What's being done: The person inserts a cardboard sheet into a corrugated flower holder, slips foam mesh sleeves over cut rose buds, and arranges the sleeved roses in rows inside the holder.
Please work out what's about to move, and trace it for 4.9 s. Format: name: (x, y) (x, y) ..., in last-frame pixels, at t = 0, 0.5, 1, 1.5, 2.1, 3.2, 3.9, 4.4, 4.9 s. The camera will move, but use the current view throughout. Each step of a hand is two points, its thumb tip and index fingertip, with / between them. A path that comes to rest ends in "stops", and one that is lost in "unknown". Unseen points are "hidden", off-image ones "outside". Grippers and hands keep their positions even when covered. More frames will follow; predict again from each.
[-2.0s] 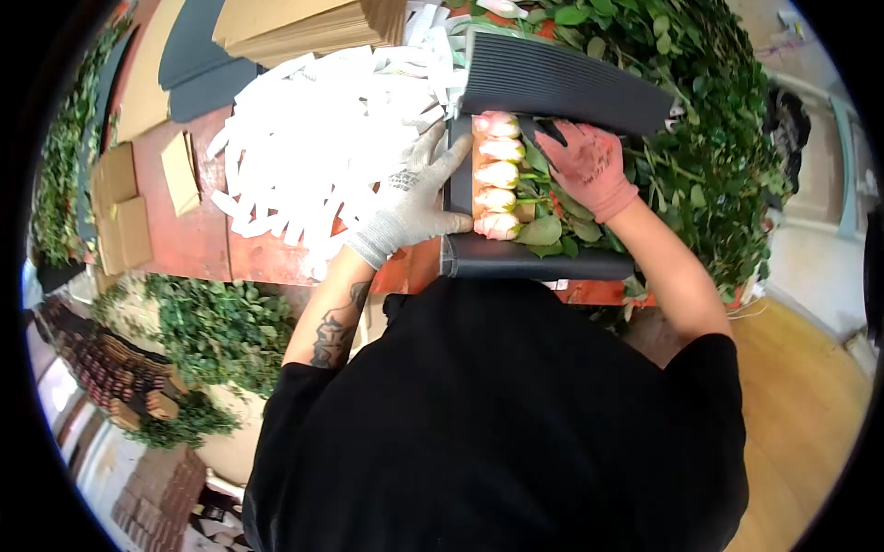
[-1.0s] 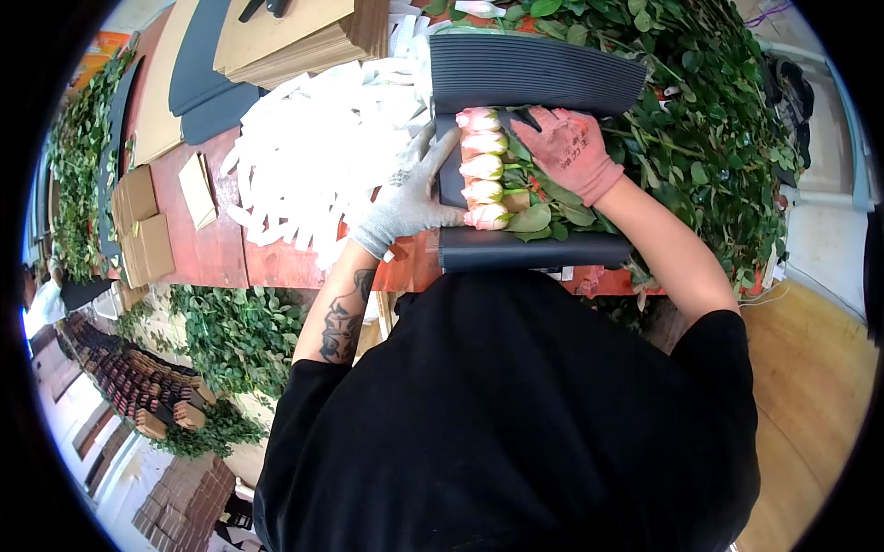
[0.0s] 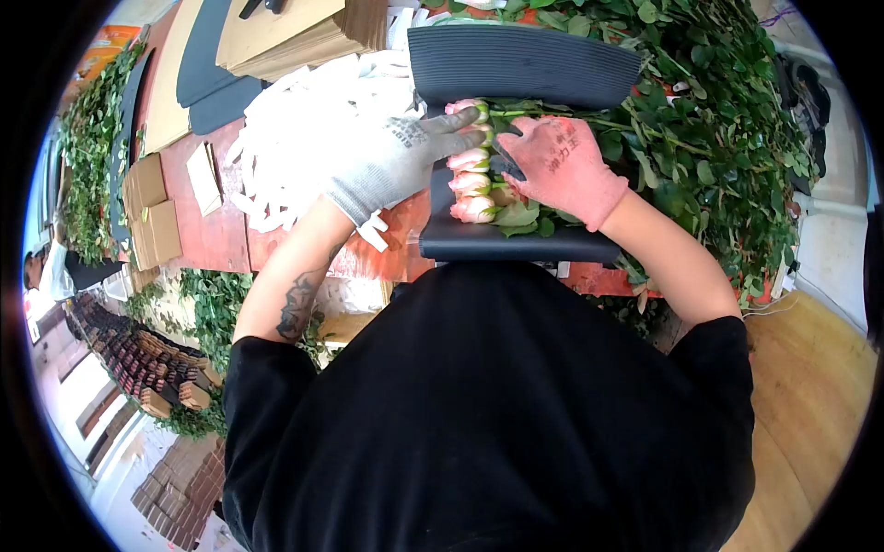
black corrugated flower holder: (519, 75) (519, 75) (519, 75) (519, 75) (499, 262) (500, 167) (507, 160) (530, 175) (547, 186)
small brown cardboard sheet: (204, 178) (204, 178) (204, 178) (204, 178) (204, 178) (188, 184) (313, 127) (468, 125) (499, 163)
left hand: (431, 147)/(483, 129) (429, 154)/(469, 138) (472, 182)/(481, 168) (424, 140)/(438, 116) (438, 298)/(433, 305) (221, 170)/(198, 179) (284, 204)/(318, 150) (433, 124)/(425, 138) (434, 125)/(429, 140)
right hand: (515, 157)/(514, 144) (514, 182)/(515, 161) (503, 216)/(510, 191) (500, 219)/(498, 191) (578, 309)/(567, 237) (529, 179)/(501, 145) (510, 177)/(487, 111) (512, 141)/(492, 113) (519, 150)/(527, 151)

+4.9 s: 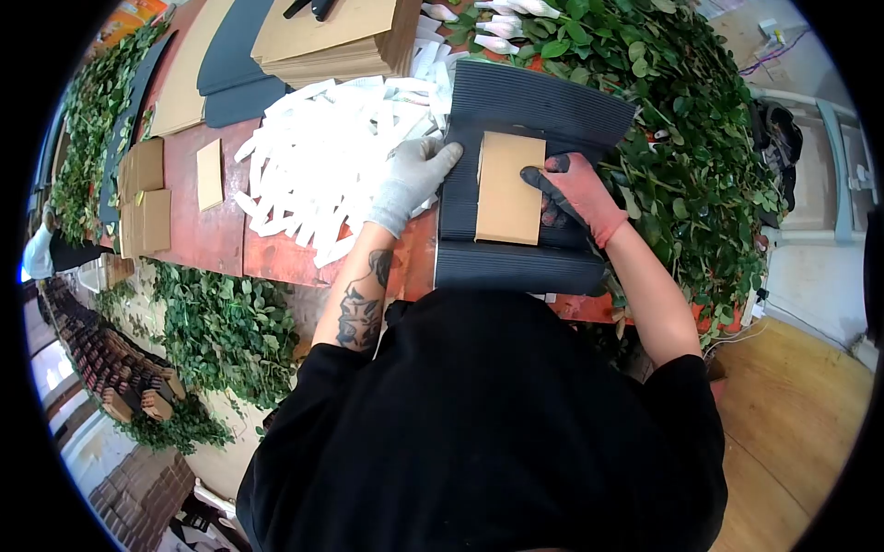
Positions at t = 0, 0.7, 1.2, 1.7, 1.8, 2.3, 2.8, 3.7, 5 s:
black corrugated flower holder: (546, 214) (541, 149) (543, 146) (534, 144) (548, 139) (544, 142) (545, 146) (541, 142) (536, 149)
small brown cardboard sheet: (510, 189) (502, 183) (503, 184) (481, 193) (484, 192) (490, 189) stops
black stapler: (312, 7) (312, 7) (312, 7) (312, 7) (312, 7) outside outside (406, 98) (301, 23)
left hand: (456, 150)/(447, 164) (497, 264)/(497, 219) (497, 264)/(499, 220) (436, 226)/(432, 191) (342, 131)/(334, 108) outside outside (407, 98)/(384, 61) (489, 269)/(474, 227)
right hand: (528, 179)/(532, 182) (526, 180)/(540, 170) (524, 182)/(538, 172) (501, 177)/(488, 156) (499, 182)/(493, 163) (505, 200)/(500, 183) (510, 194)/(502, 177) (502, 199)/(494, 176) (521, 192)/(506, 174)

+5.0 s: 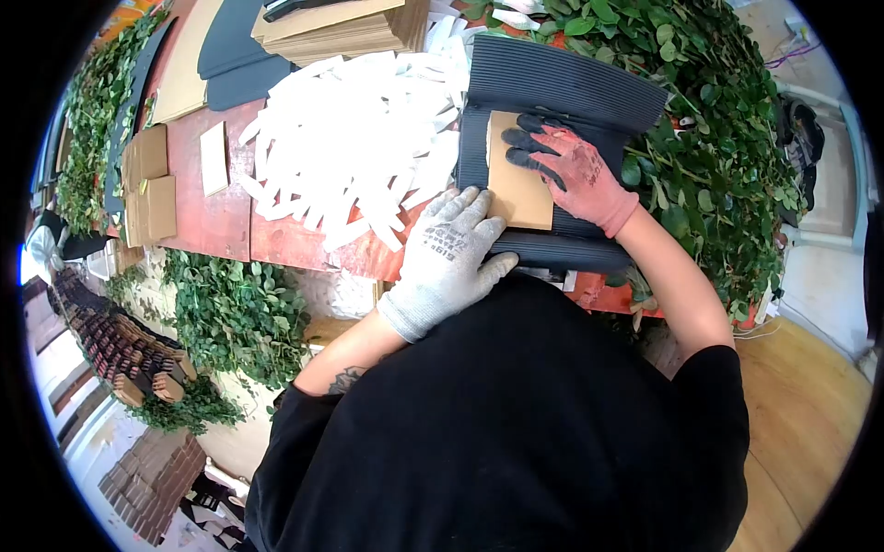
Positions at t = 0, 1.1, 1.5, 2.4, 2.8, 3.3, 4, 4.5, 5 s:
black corrugated flower holder: (559, 131) (572, 171) stops
bunch of roses with foam sleeves: hidden outside outside (783, 29) (845, 148) (853, 202) (841, 233) hidden (767, 174)
single long-stemmed rose: hidden hidden hidden hidden (694, 16) outside hidden outside hidden
left hand: (510, 260)/(495, 214) (519, 244)/(514, 176) (558, 212)/(577, 158) (768, 44)/(765, 16) (659, 1)/outside outside unknown
right hand: (545, 177)/(529, 158) outside outside unknown

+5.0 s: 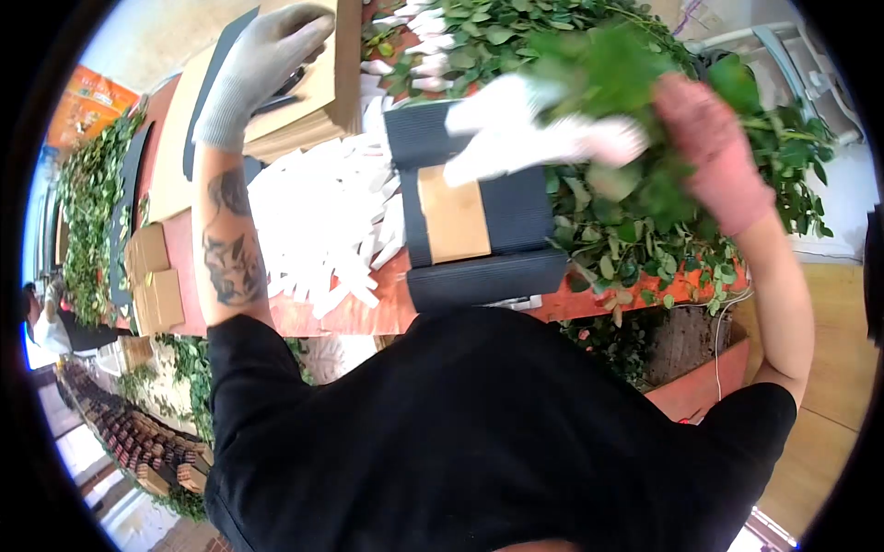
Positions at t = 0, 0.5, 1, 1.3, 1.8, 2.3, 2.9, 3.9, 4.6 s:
bunch of roses with foam sleeves: (622, 117) (514, 216) (504, 208) (512, 206) (513, 214) (516, 199) (529, 184) (484, 192) (489, 191)
left hand: (321, 30)/(323, 26) (425, 232)/(429, 185) (445, 242)/(455, 209) (431, 230)/(439, 189) (444, 249)/(454, 223) (407, 211)/(391, 177) (408, 207)/(404, 184) (411, 206)/(403, 190) (445, 232)/(459, 214)
right hand: (673, 123)/(641, 81) (520, 240)/(513, 186) (528, 235)/(523, 184) (574, 227)/(561, 193) (594, 232)/(579, 199) (622, 156)/(604, 127) (639, 145)/(628, 119) (490, 235)/(471, 204) (495, 265)/(471, 240)

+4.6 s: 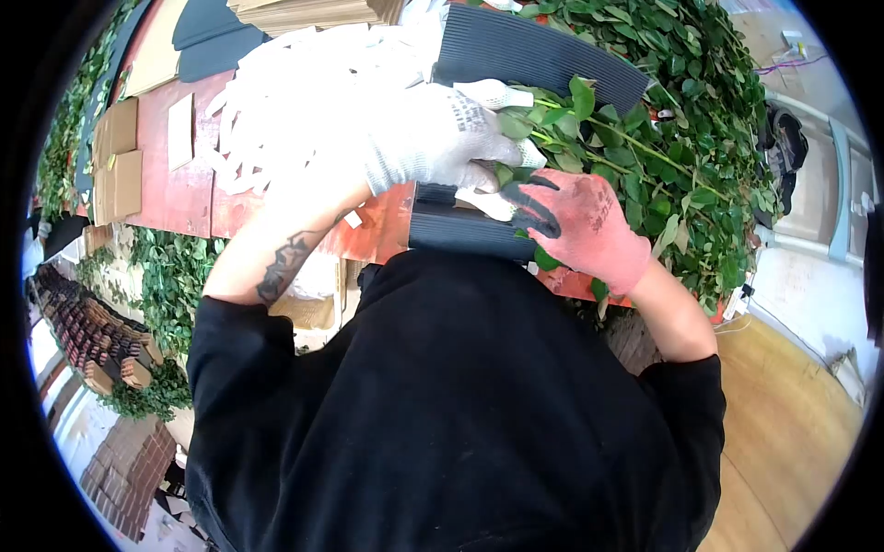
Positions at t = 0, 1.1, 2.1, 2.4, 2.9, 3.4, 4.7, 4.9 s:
white foam mesh sleeve: hidden (488, 167) (481, 165) (481, 165) (481, 165) (436, 152) hidden hidden
left hand: (489, 177)/(511, 160) (476, 170)/(475, 148) (478, 243)/(490, 211) (475, 243)/(490, 207) (469, 215)/(485, 179) (397, 148)/(400, 134) (481, 194)/(492, 162) (457, 151)/(463, 133)
right hand: (532, 235)/(515, 197) (516, 215)/(507, 185) (515, 214)/(508, 175) (521, 195)/(515, 157) (526, 198)/(512, 161) (530, 195)/(520, 157) (534, 163)/(518, 135) (535, 157)/(519, 135)

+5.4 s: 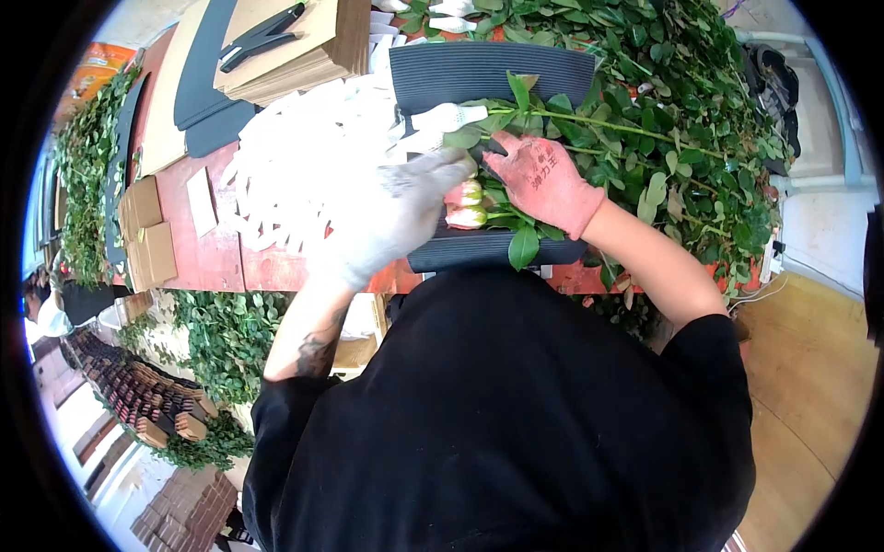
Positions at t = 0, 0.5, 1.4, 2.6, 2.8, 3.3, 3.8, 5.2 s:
bunch of roses with foam sleeves: (532, 155) (525, 163) (516, 153) (523, 165) (533, 162) (525, 162) (529, 166) (542, 171)
left hand: (425, 183)/(455, 155) (431, 184)/(471, 161) (464, 186)/(465, 167) (465, 187)/(463, 169) (473, 194)/(469, 164) (483, 215)/(468, 163) (480, 216)/(474, 164) (487, 201)/(474, 148)
right hand: (510, 179)/(491, 156) (502, 159)/(489, 138) (488, 192)/(481, 178) (615, 116)/(615, 75) (630, 90)/(627, 48) (494, 147)/(470, 119) (507, 147)/(481, 127) (511, 158)/(484, 130)

